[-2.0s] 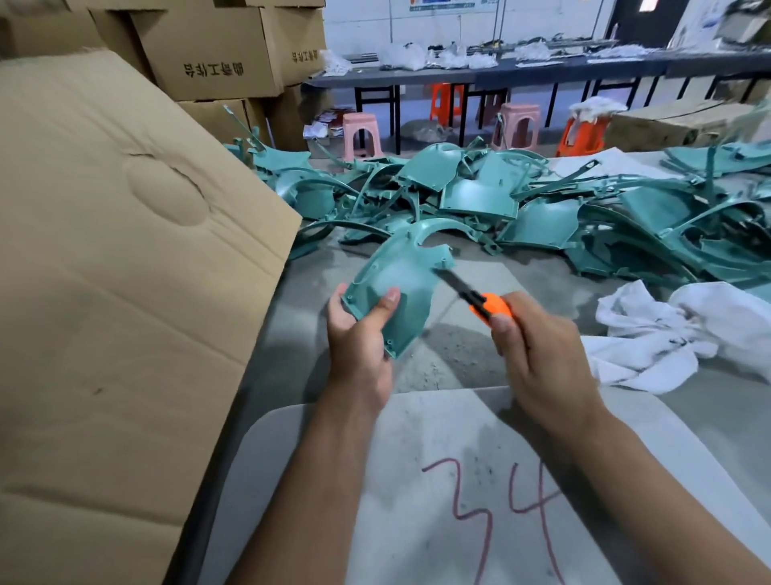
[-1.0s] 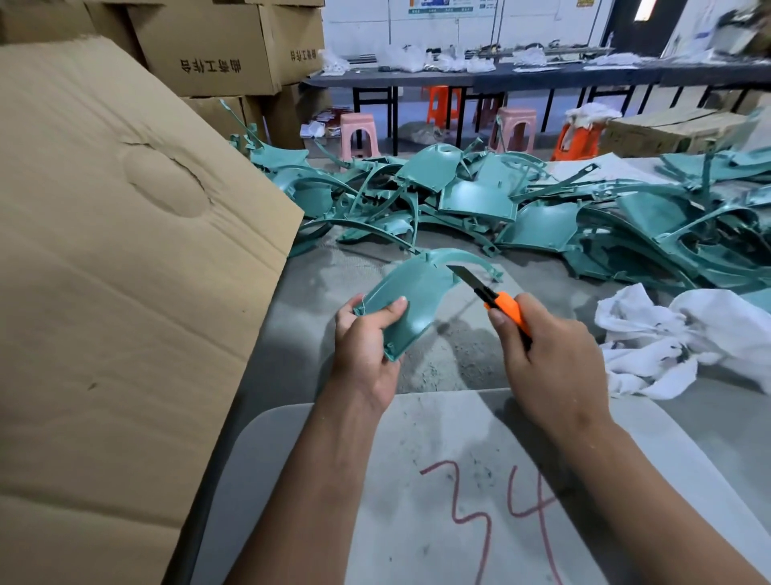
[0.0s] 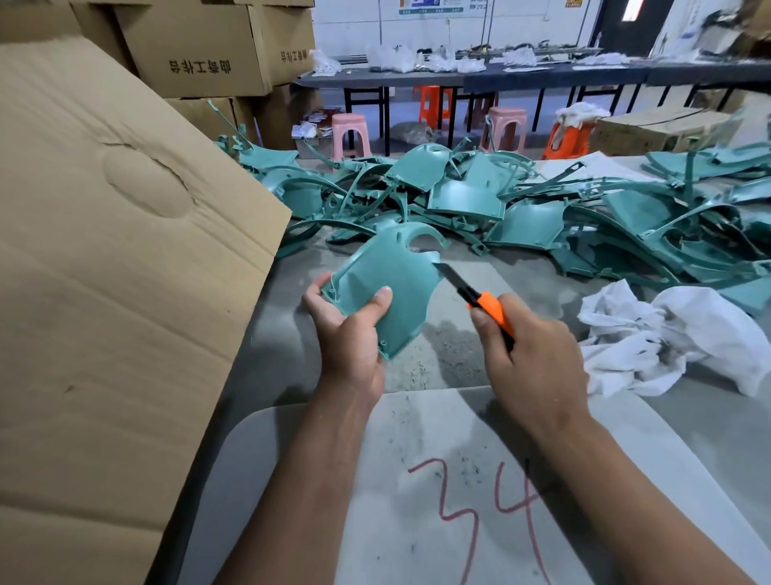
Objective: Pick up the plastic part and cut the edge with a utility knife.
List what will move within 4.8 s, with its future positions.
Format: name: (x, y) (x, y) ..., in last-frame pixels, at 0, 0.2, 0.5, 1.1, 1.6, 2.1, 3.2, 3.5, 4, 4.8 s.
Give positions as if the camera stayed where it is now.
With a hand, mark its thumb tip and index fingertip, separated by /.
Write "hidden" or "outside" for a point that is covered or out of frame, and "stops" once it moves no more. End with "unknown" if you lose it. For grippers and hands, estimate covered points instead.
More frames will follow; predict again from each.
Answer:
teal plastic part with curved arm: (388, 283) (381, 278) (373, 276) (383, 270) (418, 290) (425, 282) (447, 287) (439, 303) (427, 315) (455, 305)
orange utility knife: (488, 306) (474, 317) (460, 333) (513, 300) (478, 311) (495, 300) (503, 300) (494, 305) (486, 313) (523, 286)
left hand: (387, 293)/(342, 276) (378, 292)/(329, 273) (377, 290)/(319, 264) (373, 288)/(341, 262) (410, 316)/(416, 310) (410, 318)/(421, 308) (434, 283)/(437, 280) (433, 339)/(433, 284) (435, 336)/(448, 316) (448, 335)/(455, 322)
right hand: (475, 311)/(500, 340) (461, 319)/(487, 343) (450, 333)/(481, 352) (501, 299)/(509, 333) (467, 307)/(476, 343) (486, 298)/(493, 333) (492, 298)/(506, 334) (483, 302)/(502, 338) (475, 310)/(489, 345) (520, 286)/(535, 309)

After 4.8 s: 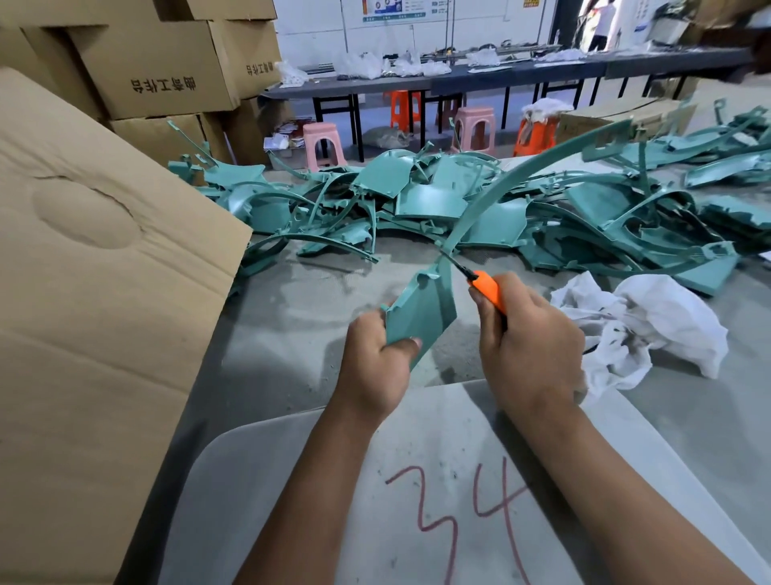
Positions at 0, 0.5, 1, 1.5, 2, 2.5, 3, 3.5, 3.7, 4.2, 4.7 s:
teal plastic part with curved arm: (422, 311) (414, 308) (389, 324) (401, 342) (382, 346) (342, 351) (362, 329) (372, 332) (371, 333) (361, 341) (360, 345)
orange utility knife: (485, 287) (489, 288) (456, 304) (536, 259) (457, 316) (481, 295) (488, 296) (499, 298) (492, 302) (483, 308) (469, 307)
left hand: (417, 342)/(423, 328) (394, 338)/(429, 281) (373, 356)/(395, 319) (390, 375)/(396, 350) (375, 361)/(379, 337) (320, 338)/(309, 307) (340, 319)/(314, 310) (346, 318)/(336, 315) (339, 318)/(330, 315) (320, 321)/(311, 317) (318, 325)/(310, 318)
right hand: (482, 287)/(499, 309) (486, 285)/(496, 300) (454, 307)/(466, 321) (530, 273)/(531, 272) (459, 326)/(461, 330) (480, 303)/(490, 306) (494, 318)/(494, 307) (510, 315)/(501, 269) (506, 320)/(493, 277) (504, 323)/(481, 289) (484, 325)/(465, 291)

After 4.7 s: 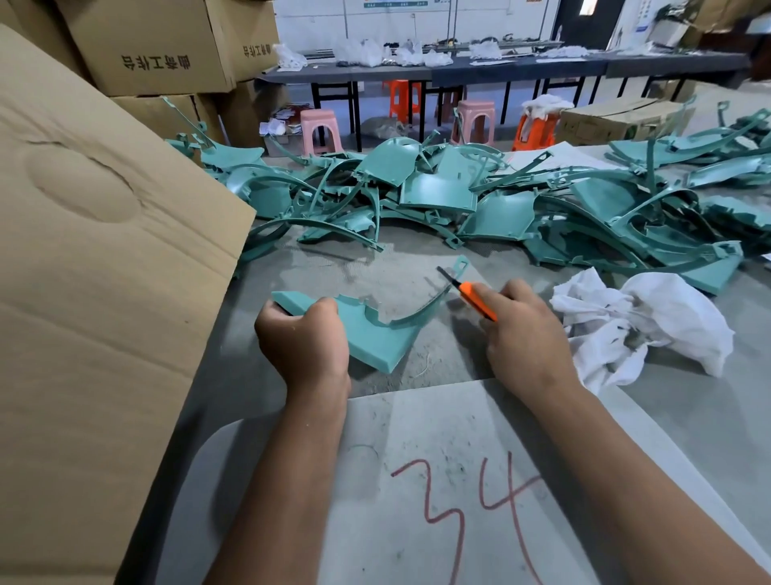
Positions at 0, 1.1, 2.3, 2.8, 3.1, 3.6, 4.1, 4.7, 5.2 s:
teal plastic part with curved arm: (365, 333) (362, 324) (376, 305) (375, 298) (375, 300) (382, 295) (374, 309) (333, 327) (315, 334)
orange utility knife: (475, 298) (444, 330) (433, 333) (500, 277) (417, 291) (433, 289) (436, 290) (521, 272) (469, 292)
left hand: (322, 312)/(315, 304) (328, 313)/(320, 307) (346, 336)/(359, 313) (354, 300)/(352, 289) (369, 306)/(380, 294) (375, 304)/(391, 298) (358, 309)/(367, 279) (316, 314)/(316, 297) (301, 318)/(303, 324)
right hand: (489, 317)/(471, 282) (463, 342)/(438, 313) (451, 347)/(422, 312) (499, 294)/(507, 249) (428, 317)/(425, 261) (448, 313)/(440, 265) (449, 313)/(439, 263) (524, 291)/(526, 245) (484, 316)/(479, 290)

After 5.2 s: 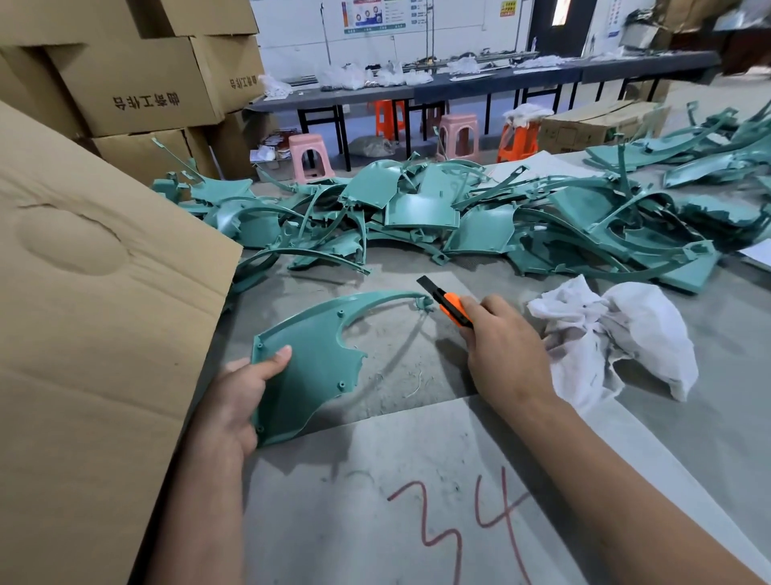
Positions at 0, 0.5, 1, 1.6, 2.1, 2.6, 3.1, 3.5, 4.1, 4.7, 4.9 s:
teal plastic part with curved arm: (307, 362) (324, 359) (353, 333) (370, 312) (361, 309) (351, 308) (411, 302) (328, 273) (339, 279) (347, 292) (341, 296)
orange utility knife: (455, 309) (458, 314) (438, 307) (436, 305) (420, 309) (440, 302) (498, 292) (422, 323) (416, 327) (468, 307) (429, 318)
left hand: (292, 347)/(295, 353) (309, 343)/(307, 328) (336, 323)/(328, 315) (359, 318)/(342, 337) (351, 318)/(337, 337) (334, 315)/(316, 304) (374, 331)/(374, 313) (325, 303)/(315, 290) (334, 309)/(324, 303) (334, 321)/(325, 314) (335, 323)/(325, 318)
right hand: (472, 331)/(465, 306) (477, 330)/(469, 315) (451, 326)/(444, 296) (450, 326)/(443, 286) (440, 328)/(429, 290) (443, 317)/(439, 276) (466, 316)/(480, 294) (431, 331)/(431, 340) (425, 337)/(434, 344) (478, 307)/(491, 326) (435, 326)/(448, 344)

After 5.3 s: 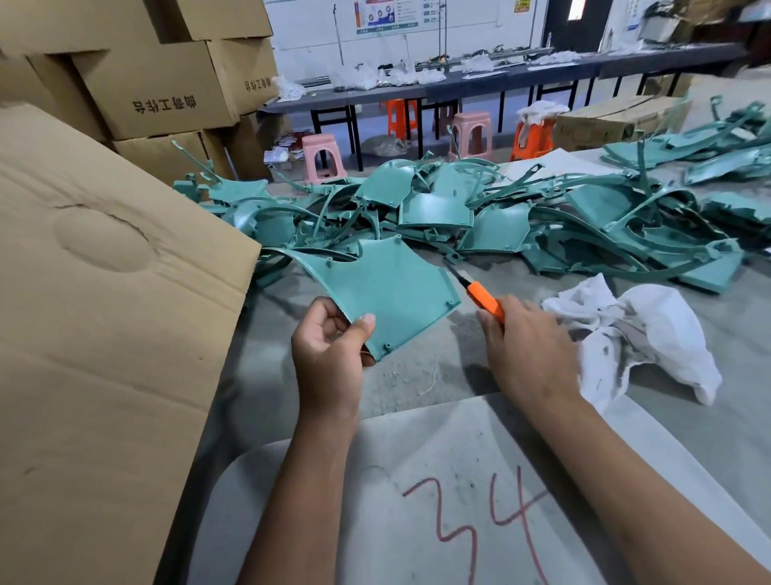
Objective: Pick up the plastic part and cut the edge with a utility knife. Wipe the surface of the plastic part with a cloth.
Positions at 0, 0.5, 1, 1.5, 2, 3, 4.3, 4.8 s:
teal plastic part with curved arm: (385, 292) (392, 293) (402, 271) (438, 282) (420, 276) (429, 285) (415, 310) (426, 336)
orange utility knife: (484, 299) (477, 324) stops
white cloth: (629, 333) (619, 348) (449, 320) (511, 308) (461, 325) (502, 298) (489, 307) (485, 342)
left hand: (371, 317)/(363, 316) (384, 332)/(372, 313) (434, 315)/(408, 291) (456, 344)/(447, 305) (443, 324)/(425, 295) (401, 304)/(390, 292) (382, 313)/(391, 306) (383, 302)/(386, 341)
right hand: (481, 305)/(495, 318) (585, 340)/(599, 296) (463, 307)/(428, 312) (495, 298)/(485, 311) (455, 321)/(442, 326) (497, 295)/(500, 331) (467, 307)/(490, 350) (464, 329)/(470, 349)

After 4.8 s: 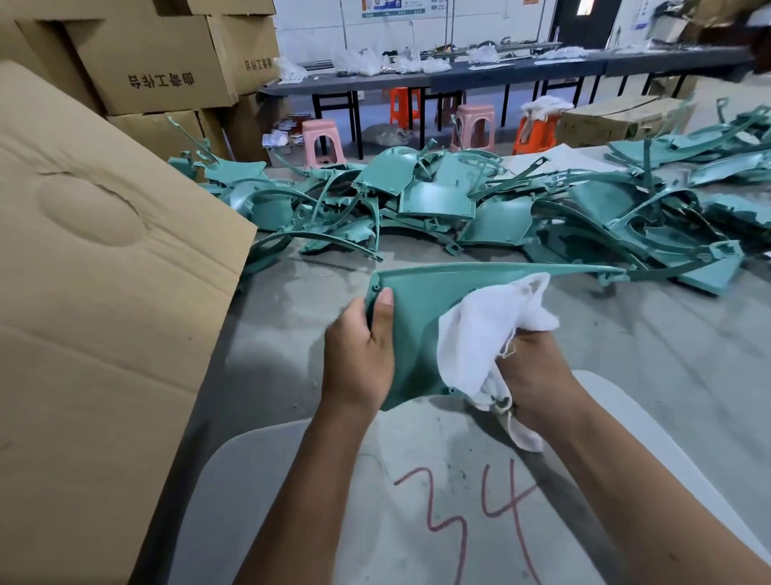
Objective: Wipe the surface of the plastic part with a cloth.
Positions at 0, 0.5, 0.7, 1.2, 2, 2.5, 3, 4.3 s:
teal plastic part with curved arm: (424, 326) (462, 326) (441, 329) (439, 328) (402, 327) (505, 331) (496, 340) (409, 326)
white cloth: (488, 332) (533, 303) (497, 293) (572, 314) (568, 316) (556, 260) (538, 264) (448, 312)
left hand: (382, 289)/(383, 329) (409, 300)/(427, 340) (388, 301)/(410, 337) (396, 306)/(414, 345) (358, 289)/(362, 325) (496, 342)/(490, 325) (434, 354)/(465, 317) (410, 324)/(408, 282)
right hand: (464, 319)/(470, 339) (483, 291)/(464, 300) (492, 281)/(476, 278) (569, 276)/(574, 269) (563, 272)/(569, 274) (586, 248)/(504, 282) (538, 269)/(533, 263) (432, 320)/(435, 296)

